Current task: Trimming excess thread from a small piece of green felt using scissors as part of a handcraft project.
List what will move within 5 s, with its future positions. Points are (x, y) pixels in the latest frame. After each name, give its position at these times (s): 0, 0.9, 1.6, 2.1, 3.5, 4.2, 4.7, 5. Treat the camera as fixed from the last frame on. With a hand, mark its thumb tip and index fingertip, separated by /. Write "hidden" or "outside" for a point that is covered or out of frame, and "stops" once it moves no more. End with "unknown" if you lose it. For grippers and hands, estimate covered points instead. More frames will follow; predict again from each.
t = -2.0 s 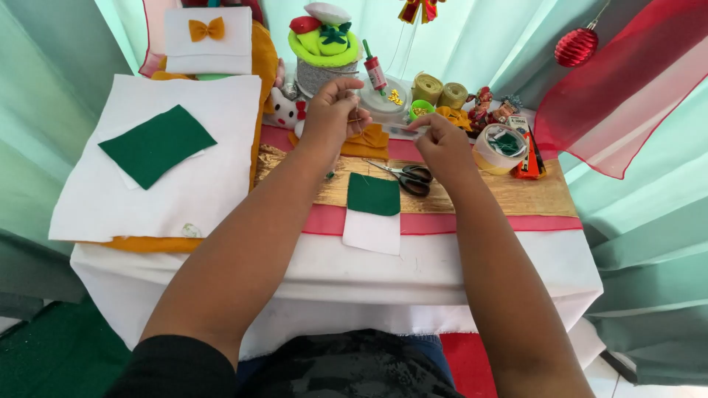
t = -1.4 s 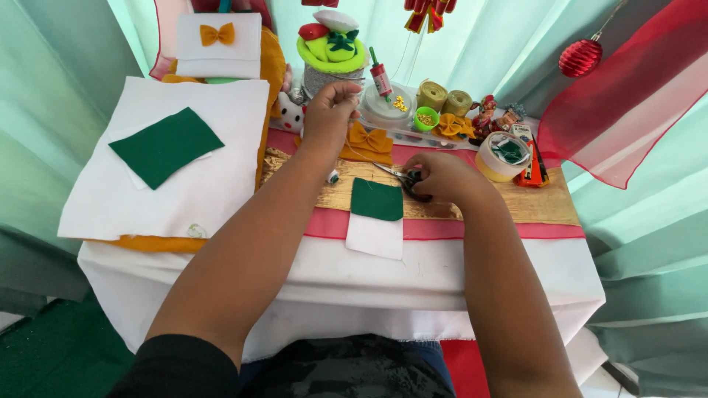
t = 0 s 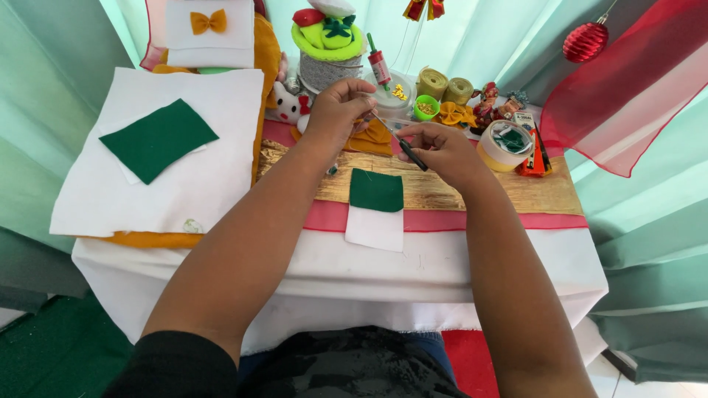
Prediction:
black-handled scissors: (403, 144) (407, 144) (407, 165) (421, 141) (421, 150) stops
sewing needle with white thread: (367, 105) (365, 105) hidden hidden (422, 147) (462, 120) (547, 100) (476, 116)
left hand: (372, 102)/(376, 91) (364, 102)/(374, 97) (347, 162)/(334, 154) (335, 163)/(326, 154) (399, 156)/(409, 164) (356, 80)/(366, 77) (302, 47)/(314, 51) (369, 114)/(379, 112)
right hand: (400, 156)/(401, 132) (418, 158)/(410, 138) (424, 172)/(410, 157) (434, 155)/(425, 137) (466, 101)/(455, 117) (550, 100)/(538, 108) (546, 103)/(534, 107) (484, 101)/(478, 104)

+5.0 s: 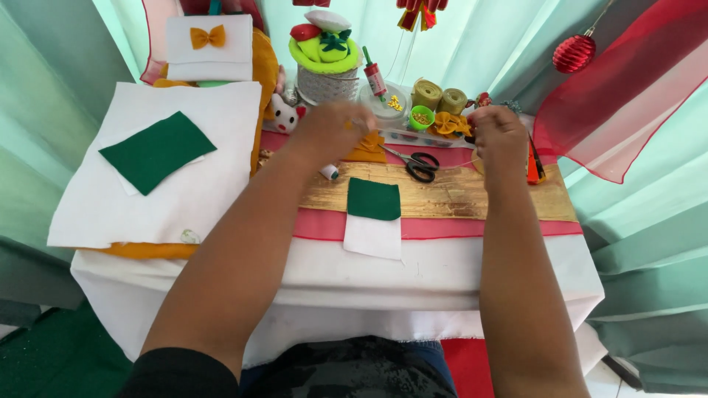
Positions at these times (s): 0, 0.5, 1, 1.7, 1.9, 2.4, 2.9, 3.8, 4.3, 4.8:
small green and white felt piece: (373, 218) (373, 218) (373, 218) (373, 218) (373, 218) (367, 224) (389, 177) (382, 173) stops
sewing needle with white thread: (469, 125) (383, 159) (375, 157) hidden hidden hidden hidden hidden hidden hidden
left hand: (365, 124)/(375, 122) (363, 150)/(365, 153) (375, 146)/(379, 148) (372, 142)/(377, 141) (372, 142)/(377, 141) (369, 142)/(374, 140) (389, 138)/(388, 129) (387, 132)/(387, 127) (390, 131)/(390, 125) (390, 125)/(390, 121)
right hand: (477, 111)/(472, 114) (409, 172)/(399, 174) (383, 191)/(379, 191) (388, 186)/(381, 190) (379, 197)/(376, 198) (376, 196)/(381, 198) (418, 146)/(420, 147) (412, 132)/(414, 130) (400, 141)/(390, 141) (396, 141)/(388, 143)

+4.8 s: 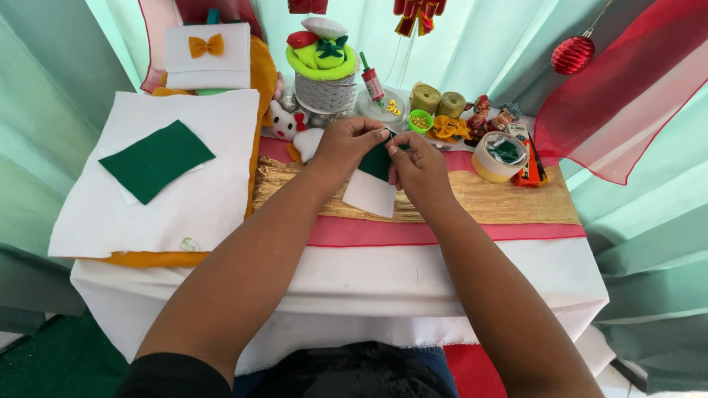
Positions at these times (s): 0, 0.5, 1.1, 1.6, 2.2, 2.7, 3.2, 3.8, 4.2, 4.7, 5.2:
small green and white felt piece: (374, 177) (375, 175) (378, 174) (378, 175) (376, 177) (375, 177) (375, 178) (368, 168) (367, 164) (376, 197) (377, 185)
sewing needle with white thread: hidden hidden hidden hidden hidden hidden hidden (413, 136) (457, 122) (470, 119) (420, 142)
left hand: (387, 131)/(388, 127) (387, 129)/(389, 126) (388, 130)/(389, 126) (388, 133)/(388, 130) (388, 138)/(388, 136) (387, 133)/(387, 133) (384, 137)/(388, 135) (369, 121)/(372, 123) (361, 114)/(365, 114) (398, 169)/(407, 172) (399, 156)/(405, 161)
right hand: (393, 147)/(386, 148) (394, 146)/(388, 147) (396, 144)/(388, 145) (394, 146)/(387, 145) (395, 146)/(391, 147) (389, 147)/(389, 144) (389, 145)/(388, 152) (441, 132)/(442, 147) (485, 121)/(479, 131) (517, 103)/(503, 102) (429, 127)/(427, 130)

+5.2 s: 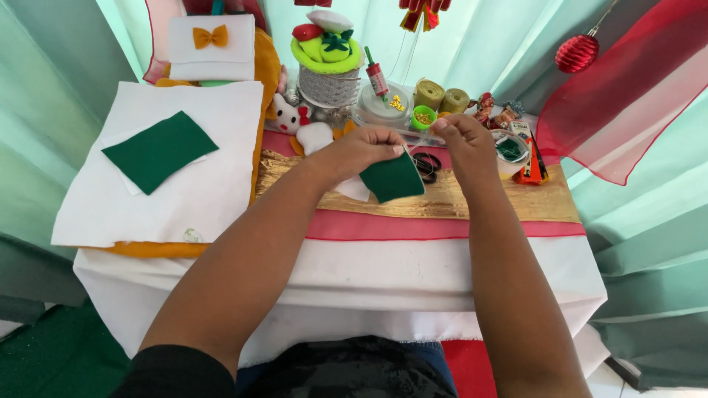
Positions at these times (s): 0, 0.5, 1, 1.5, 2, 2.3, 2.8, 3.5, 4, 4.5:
small green and white felt piece: (381, 179) (382, 177) (373, 159) (367, 154) (379, 156) stops
sewing needle with white thread: (424, 137) (406, 140) (449, 124) (540, 121) (412, 144) (400, 131) (407, 136) (406, 131) (424, 141) (447, 114)
left hand: (403, 151)/(408, 155) (401, 145)/(407, 146) (375, 117)/(381, 116) (366, 114)/(370, 115) (383, 121)/(387, 118) (383, 117)/(386, 113) (385, 118)/(388, 115) (381, 116)/(387, 114) (372, 108)/(378, 106) (379, 116)/(384, 116)
right hand: (433, 122)/(431, 125) (412, 133)/(411, 140) (494, 105)/(490, 115) (579, 113)/(575, 118) (451, 121)/(445, 121) (398, 147)/(401, 142) (416, 137)/(417, 129) (410, 149)/(411, 153) (435, 138)/(432, 140) (478, 115)/(472, 118)

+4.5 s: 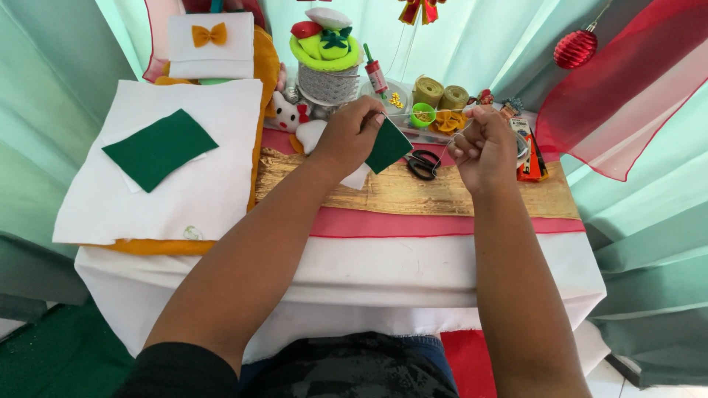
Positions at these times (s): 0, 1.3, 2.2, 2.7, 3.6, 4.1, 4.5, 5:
small green and white felt piece: (376, 154) (377, 184) (373, 175) (375, 172) (376, 173) (373, 177) (372, 168) (376, 172)
sewing needle with white thread: (446, 112) (440, 142) (393, 129) (395, 128) (395, 130) (395, 136) (389, 129) (394, 123)
left hand: (378, 113)/(383, 114) (391, 144)/(394, 144) (384, 125)/(387, 126) (386, 125)/(390, 126) (388, 127)/(389, 127) (387, 133)/(389, 137) (380, 123)/(379, 125) (390, 130)/(391, 131)
right hand: (477, 112)/(471, 115) (470, 112)/(461, 112) (400, 140)/(392, 139) (407, 136)/(395, 137) (403, 137)/(392, 140) (399, 142)/(392, 146) (394, 138)/(387, 138) (396, 133)/(393, 145)

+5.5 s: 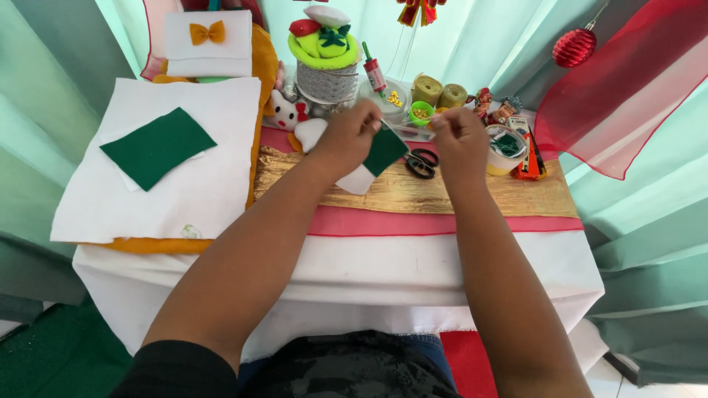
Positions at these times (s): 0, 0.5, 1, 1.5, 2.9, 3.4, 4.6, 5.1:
small green and white felt piece: (372, 159) (383, 186) (382, 168) (383, 168) (369, 150) (375, 178) (379, 183) (379, 184)
sewing needle with white thread: (418, 124) (417, 168) (406, 142) (419, 132) (382, 129) (429, 137) (408, 137) (408, 142)
left hand: (376, 125)/(377, 123) (403, 175)/(410, 175) (397, 143)/(403, 143) (396, 148)/(398, 144) (370, 113)/(370, 110) (393, 139)/(397, 135) (399, 148)/(406, 140) (399, 149)/(408, 139)
right hand: (435, 117)/(435, 124) (434, 141)/(434, 112) (411, 131)/(410, 138) (439, 117)/(441, 117) (388, 149)/(390, 137) (442, 113)/(442, 109) (421, 127)/(412, 146) (416, 138)/(411, 140)

